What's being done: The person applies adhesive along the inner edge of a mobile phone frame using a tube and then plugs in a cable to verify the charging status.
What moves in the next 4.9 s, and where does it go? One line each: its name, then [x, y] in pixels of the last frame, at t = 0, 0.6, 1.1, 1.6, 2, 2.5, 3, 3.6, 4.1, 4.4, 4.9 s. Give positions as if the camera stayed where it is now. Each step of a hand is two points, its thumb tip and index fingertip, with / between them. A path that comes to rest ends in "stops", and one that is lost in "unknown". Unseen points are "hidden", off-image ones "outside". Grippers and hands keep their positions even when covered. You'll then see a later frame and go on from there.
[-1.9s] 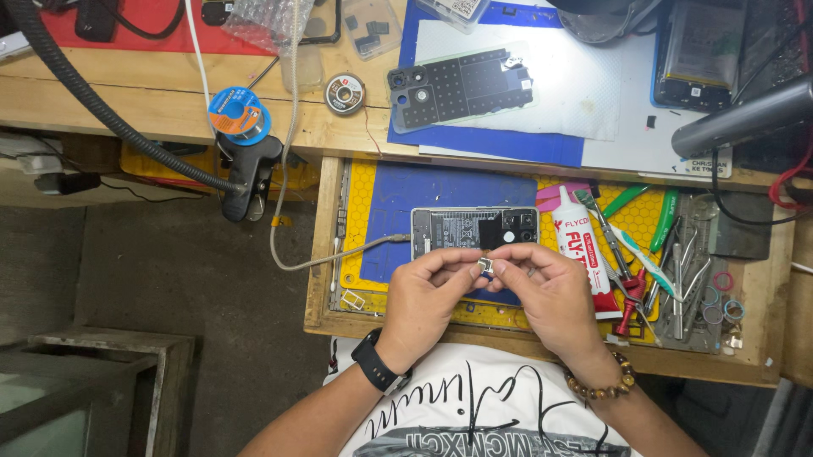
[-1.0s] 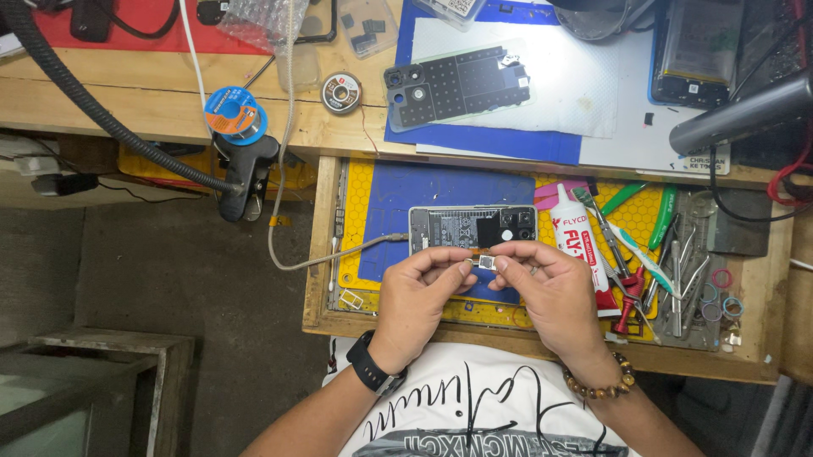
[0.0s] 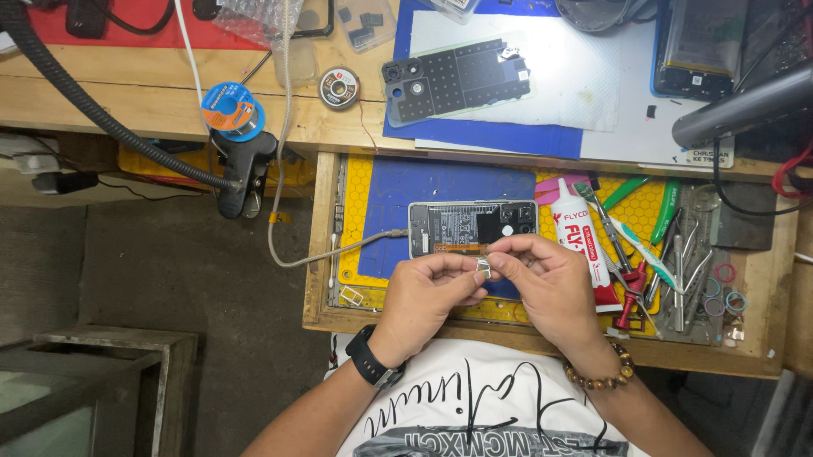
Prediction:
smartphone with open back: [473, 226] [473, 226] [473, 226] [473, 226] [473, 226] [482, 230] [500, 228] [459, 213] [403, 165] [395, 157] [404, 162]
small SIM card tray: [483, 267] [482, 268] [483, 265] [482, 264] [480, 286] [535, 252] [567, 248] [560, 248] [502, 262] [465, 263] [457, 259]
left hand: [476, 274]/[482, 266] [475, 273]/[481, 270] [471, 264]/[486, 266] [474, 264]/[484, 263] [474, 286]/[475, 277] [461, 264]/[472, 195] [476, 252]/[499, 189] [471, 244]/[458, 198] [381, 153]/[424, 157] [366, 133]/[417, 142] [373, 140]/[425, 147]
right hand: [497, 259]/[492, 249] [494, 267]/[485, 258] [494, 265]/[486, 252] [500, 258]/[487, 249] [485, 283]/[481, 273] [546, 251]/[545, 238] [583, 247]/[582, 233] [576, 248]/[571, 238] [513, 260]/[502, 250] [475, 261]/[471, 258] [471, 256]/[463, 255]

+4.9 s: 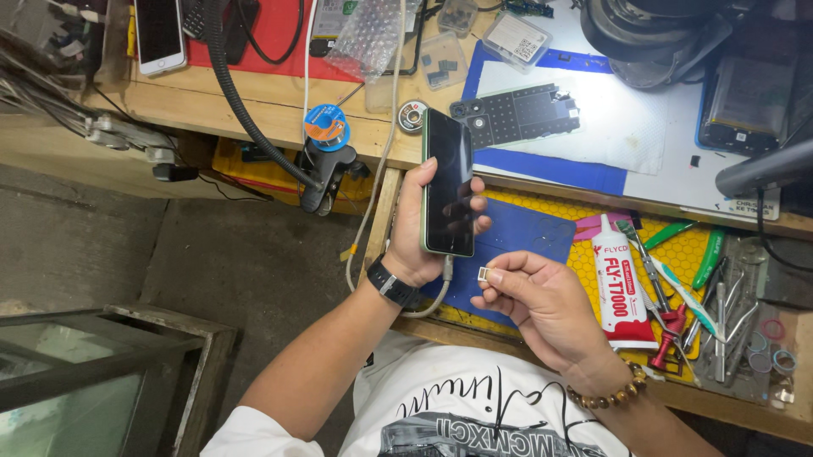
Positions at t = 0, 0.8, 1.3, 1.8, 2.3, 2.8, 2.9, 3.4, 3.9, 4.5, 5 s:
smartphone with open back: [448, 183] [457, 185] [449, 193] [440, 191] [441, 190] [458, 194] [459, 201] [427, 164] [437, 171] [464, 183] [463, 178]
small SIM card tray: [484, 274] [497, 277] [502, 285] [501, 273] [499, 270] [496, 263] [495, 261] [492, 255] [496, 265] [504, 275] [487, 264]
left hand: [426, 158]/[468, 170] [426, 168]/[482, 151] [409, 178]/[470, 156] [414, 182]/[462, 157] [409, 179]/[464, 159] [425, 179]/[464, 155] [425, 184]/[467, 159] [384, 145]/[447, 125] [397, 155]/[459, 134] [419, 164]/[489, 141] [418, 157]/[488, 139]
right hand: [497, 271]/[491, 270] [512, 276]/[508, 268] [517, 275]/[503, 273] [506, 271]/[505, 260] [504, 263]/[504, 255] [484, 268]/[493, 264] [486, 273]/[494, 269] [484, 308]/[498, 284] [501, 266]/[503, 256] [508, 279]/[511, 273] [499, 264]/[494, 262]

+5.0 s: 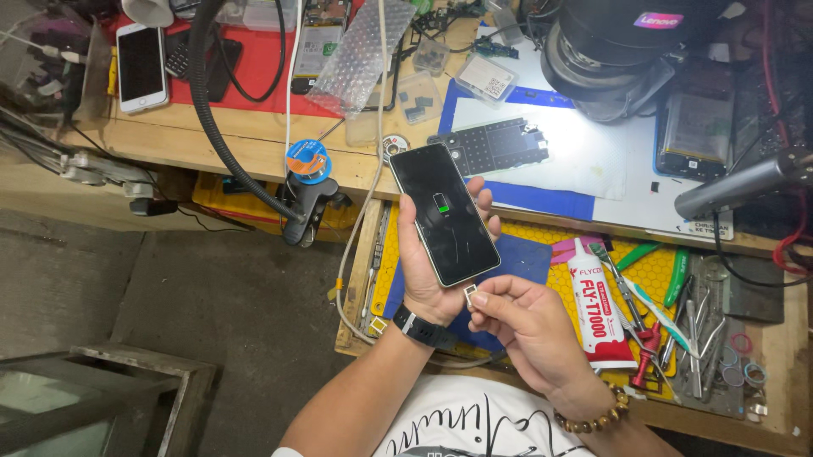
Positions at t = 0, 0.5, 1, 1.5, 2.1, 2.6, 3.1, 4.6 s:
smartphone with open back: [445, 213] [446, 213] [443, 211] [445, 211] [439, 215] [439, 227] [433, 222] [469, 228]
small SIM card tray: [471, 296] [464, 294] [466, 294] [465, 295] [475, 289] [492, 279] [498, 275] hidden
left hand: [401, 196]/[466, 177] [401, 195]/[461, 172] [402, 200]/[463, 172] [405, 203]/[463, 176] [398, 200]/[451, 184] [403, 204]/[443, 199] [409, 212]/[427, 201] [427, 206]/[498, 204]
right hand: [483, 296]/[478, 294] [480, 290]/[472, 290] [479, 289]/[472, 291] [478, 290]/[473, 290] [485, 298]/[491, 289] [497, 288]/[508, 285] [501, 289]/[506, 278] [486, 310]/[508, 278]

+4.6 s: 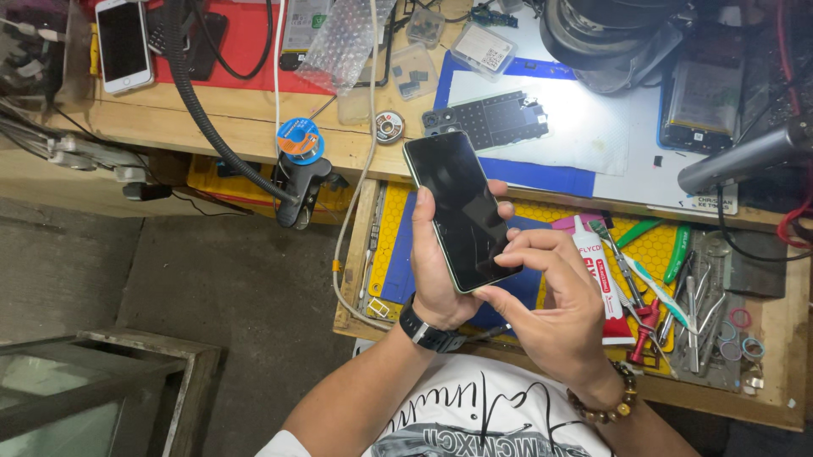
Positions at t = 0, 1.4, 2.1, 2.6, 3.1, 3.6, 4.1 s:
smartphone with open back: [461, 211] [434, 204] [450, 191] [454, 193] [456, 197] [460, 203] [451, 204]
left hand: [418, 189]/[491, 185] [390, 188]/[456, 173] [402, 171]/[476, 159] [407, 174]/[482, 165] [411, 179]/[485, 171] [416, 180]/[488, 174] [414, 184]/[477, 174]
right hand: [479, 294]/[501, 262] [500, 345]/[499, 330] [469, 292]/[458, 286] [469, 288]/[452, 285] [472, 291]/[456, 287] [469, 295]/[455, 291] [469, 301]/[462, 292]

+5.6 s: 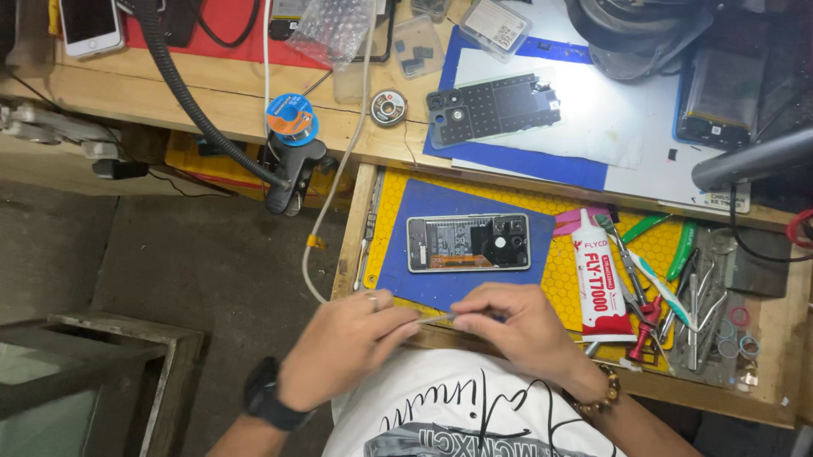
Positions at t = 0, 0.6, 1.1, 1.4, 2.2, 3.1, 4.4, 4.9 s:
smartphone with open back: [469, 242] [469, 242] [469, 242] [469, 242] [469, 242] [469, 242] [489, 250] [491, 250]
grey charging cable: [307, 260] [257, 233] [345, 115] stops
white and red FLY-T7000 adhesive tube: [597, 279] [597, 279] [618, 268] [595, 328] [532, 362] [551, 322] [576, 297] [573, 261]
small white tube cap: [584, 216] [584, 216] [584, 216] [533, 294] hidden hidden [477, 278] [477, 278]
left hand: [409, 334]/[409, 323] [274, 305]/[275, 295] [411, 280]/[408, 262] [539, 308]/[549, 280] [507, 349]/[472, 337] [452, 297]/[458, 289] [440, 270]/[446, 209] [443, 271]/[432, 198]
right hand: [464, 321]/[459, 309] [595, 259]/[597, 243] [604, 293]/[637, 256] [590, 348]/[598, 300] [532, 394]/[514, 337] [553, 344]/[556, 298] [581, 330]/[568, 295] [598, 281]/[590, 255]

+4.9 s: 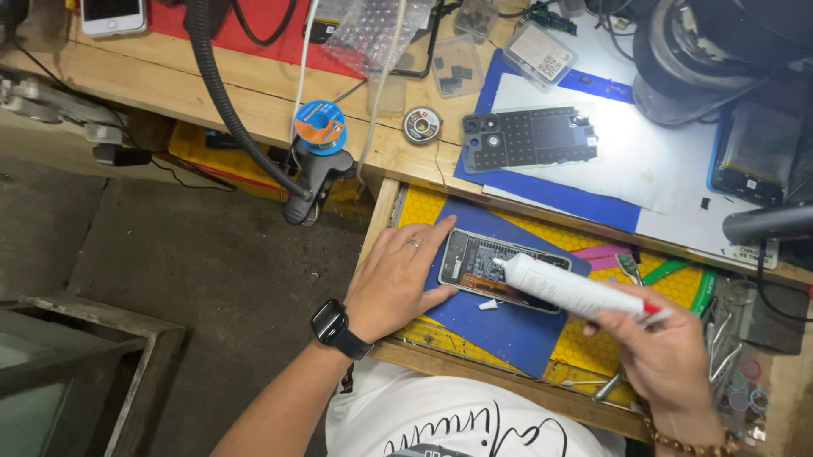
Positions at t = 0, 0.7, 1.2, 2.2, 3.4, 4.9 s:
white and red FLY-T7000 adhesive tube: [582, 292] [556, 250] [546, 249] [540, 249] [540, 252] [547, 254]
right hand: [604, 313]/[597, 286] [607, 249]/[582, 244] [585, 254]/[570, 250] [575, 255]/[570, 251] [574, 256]/[570, 252] [582, 257]/[576, 254]

